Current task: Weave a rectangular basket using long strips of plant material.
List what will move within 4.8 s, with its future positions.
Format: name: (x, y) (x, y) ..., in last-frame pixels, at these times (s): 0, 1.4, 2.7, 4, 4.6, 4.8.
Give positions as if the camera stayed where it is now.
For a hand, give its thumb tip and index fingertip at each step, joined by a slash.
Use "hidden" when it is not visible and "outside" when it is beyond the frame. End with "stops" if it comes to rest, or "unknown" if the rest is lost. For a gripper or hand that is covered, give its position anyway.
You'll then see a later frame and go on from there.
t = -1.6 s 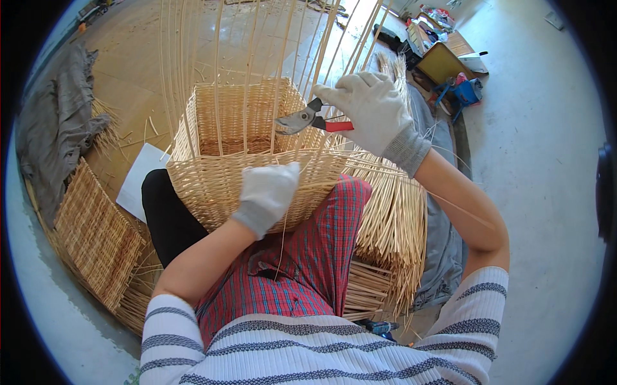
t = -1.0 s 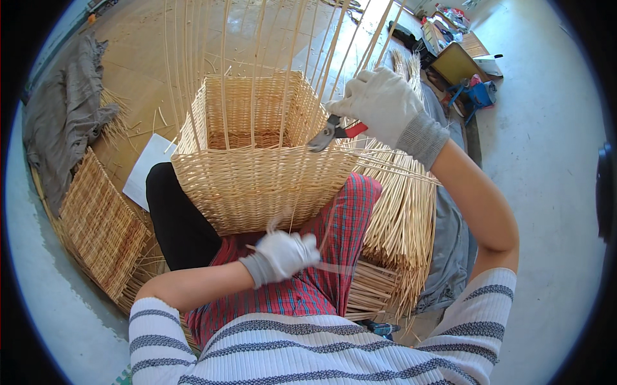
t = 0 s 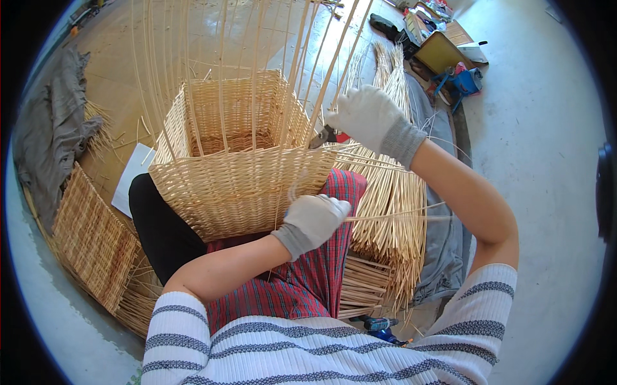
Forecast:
woven wicker basket: (241, 162) (248, 119) (227, 129) (235, 126) (243, 131) (242, 119)
red-handled pruning shears: (328, 136) (378, 211) (373, 214) stops
blue tape measure: hidden hidden (121, 280) (228, 188) (230, 181) (234, 196)
left hand: (341, 213)/(337, 211) (239, 76)/(253, 49) (102, 236)/(107, 234) (230, 180)/(227, 174) (188, 109)/(182, 74) (189, 82)/(187, 50)
right hand: (357, 125)/(350, 122) (366, 215)/(380, 211) (260, 118)/(265, 91) (220, 183)/(225, 153) (223, 157)/(222, 179) (225, 167)/(222, 188)

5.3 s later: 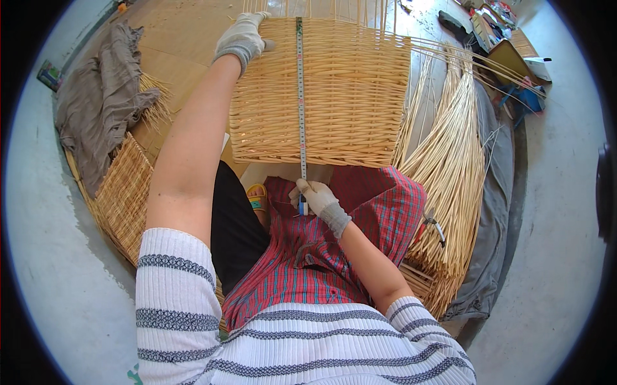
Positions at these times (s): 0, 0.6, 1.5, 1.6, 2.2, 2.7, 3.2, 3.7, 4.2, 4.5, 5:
woven wicker basket: (318, 94) (315, 95) (318, 122) (317, 131) (308, 139) (310, 134) (307, 132) (319, 123) (291, 142) (326, 136) (300, 141)
blue tape measure: (304, 205) (353, 202) (340, 225) (349, 227) (397, 169) (425, 121) (413, 128) (336, 269) (372, 263) hidden hidden
left hand: (269, 43)/(266, 14) (262, 51)/(259, 21) (249, 86)/(255, 46) (248, 112)/(248, 67) (208, 129)/(204, 119) (196, 119)/(194, 116) (189, 121)/(187, 117) (410, 153)/(412, 120) (392, 118)/(376, 89) (279, 82)/(265, 66) (212, 118)/(202, 96)
right hand: (298, 179)/(292, 197) (358, 173)/(348, 181) (349, 203)/(339, 204) (352, 207)/(341, 210) (388, 166)/(393, 171) (427, 120)/(431, 120) (420, 129)/(423, 128) (344, 280)/(352, 270) (377, 185)/(373, 179) (317, 202)/(350, 184) (265, 232)/(259, 216)

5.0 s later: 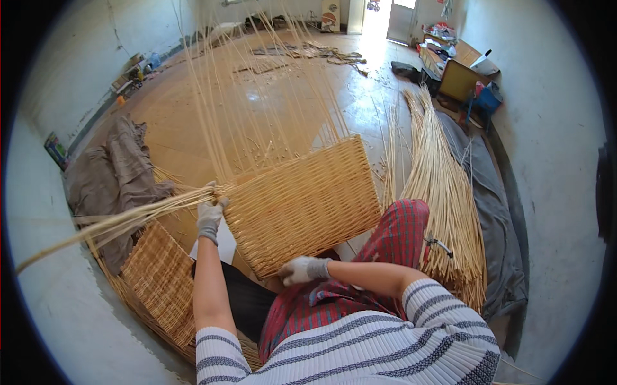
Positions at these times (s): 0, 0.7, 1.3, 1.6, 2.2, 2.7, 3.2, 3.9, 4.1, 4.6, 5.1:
woven wicker basket: (299, 205) (300, 205) (297, 208) (293, 218) (289, 217) (282, 209) (293, 213) (290, 213) (294, 212) (290, 220) (289, 217)
left hand: (225, 199)/(214, 182) (319, 177)/(308, 159) (322, 185)/(311, 163) (308, 217)/(302, 190) (204, 231)/(202, 231) (196, 236)/(198, 228) (236, 224)/(227, 211) (236, 213)/(225, 204) (234, 216)/(223, 211) (236, 211)/(227, 205) (263, 202)/(264, 184)
right hand: (286, 284)/(279, 274) (332, 175)/(332, 142) (330, 167)/(330, 154) (336, 184)/(345, 174) (285, 245)/(282, 238) (202, 262)/(200, 253) (282, 206)/(277, 210) (283, 220)/(274, 207) (258, 216)/(252, 203) (286, 192)/(272, 177) (310, 202)/(306, 196)

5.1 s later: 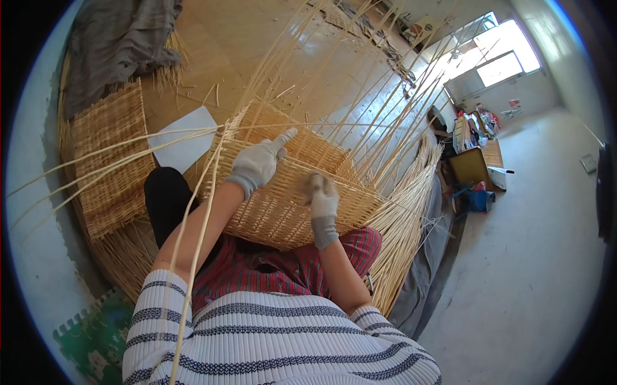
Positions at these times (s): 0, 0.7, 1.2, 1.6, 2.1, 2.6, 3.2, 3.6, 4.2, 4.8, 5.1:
left hand: (277, 149)/(291, 133) (304, 186)/(325, 169) (326, 199)/(351, 180) (342, 207)/(357, 193) (208, 140)/(198, 130) (233, 170)/(234, 153) (243, 177)/(259, 141) (238, 154)/(248, 142) (282, 185)/(302, 156) (314, 194)/(335, 168) (313, 188)/(333, 174)
right hand: (314, 180)/(314, 171) (354, 138)/(364, 120) (379, 165)/(387, 154) (370, 214)/(373, 202) (206, 192)/(201, 180) (296, 158)/(294, 155) (330, 149)/(333, 143) (282, 124)/(276, 132) (339, 140)/(339, 129) (373, 142)/(382, 129) (376, 210)/(382, 196)

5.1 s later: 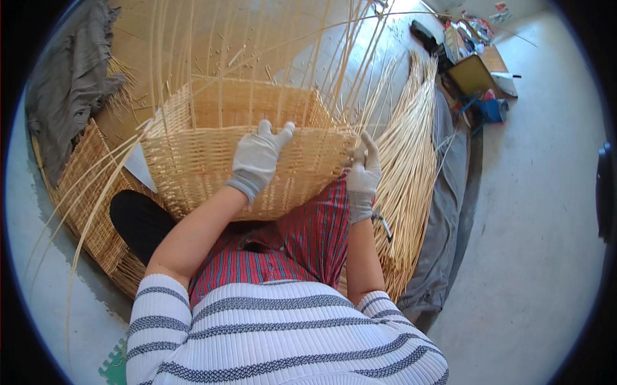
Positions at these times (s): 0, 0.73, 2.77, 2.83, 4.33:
woven wicker basket: (246, 152) (229, 147) (243, 146) stops
left hand: (271, 148)/(287, 124) (146, 155)/(146, 156) (258, 151)/(267, 120) (256, 152)/(265, 120) (191, 125)/(195, 108)
right hand: (354, 147)/(357, 129) (192, 177)/(181, 163) (300, 87)/(302, 67) (321, 90)/(326, 73) (219, 108)/(226, 89)

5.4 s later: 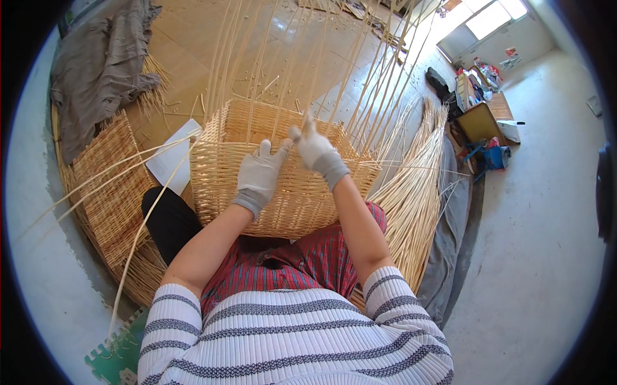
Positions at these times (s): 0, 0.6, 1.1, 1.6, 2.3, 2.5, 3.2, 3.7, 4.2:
woven wicker basket: (280, 171) (275, 167) (279, 166) (273, 159) (280, 164) stops
left hand: (270, 163)/(287, 141) (316, 170)/(332, 149) (202, 146)/(200, 143) (205, 138)/(195, 130) (215, 135)/(205, 136) (212, 151)/(198, 145) (283, 159)/(288, 130) (260, 172)/(260, 151) (208, 147)/(199, 131)
right hand: (304, 145)/(310, 118) (371, 144)/(381, 130) (306, 172)/(313, 154) (186, 193)/(186, 181) (277, 120)/(292, 104) (313, 158)/(310, 154) (334, 145)/(336, 133) (312, 167)/(307, 156) (193, 160)/(189, 145)

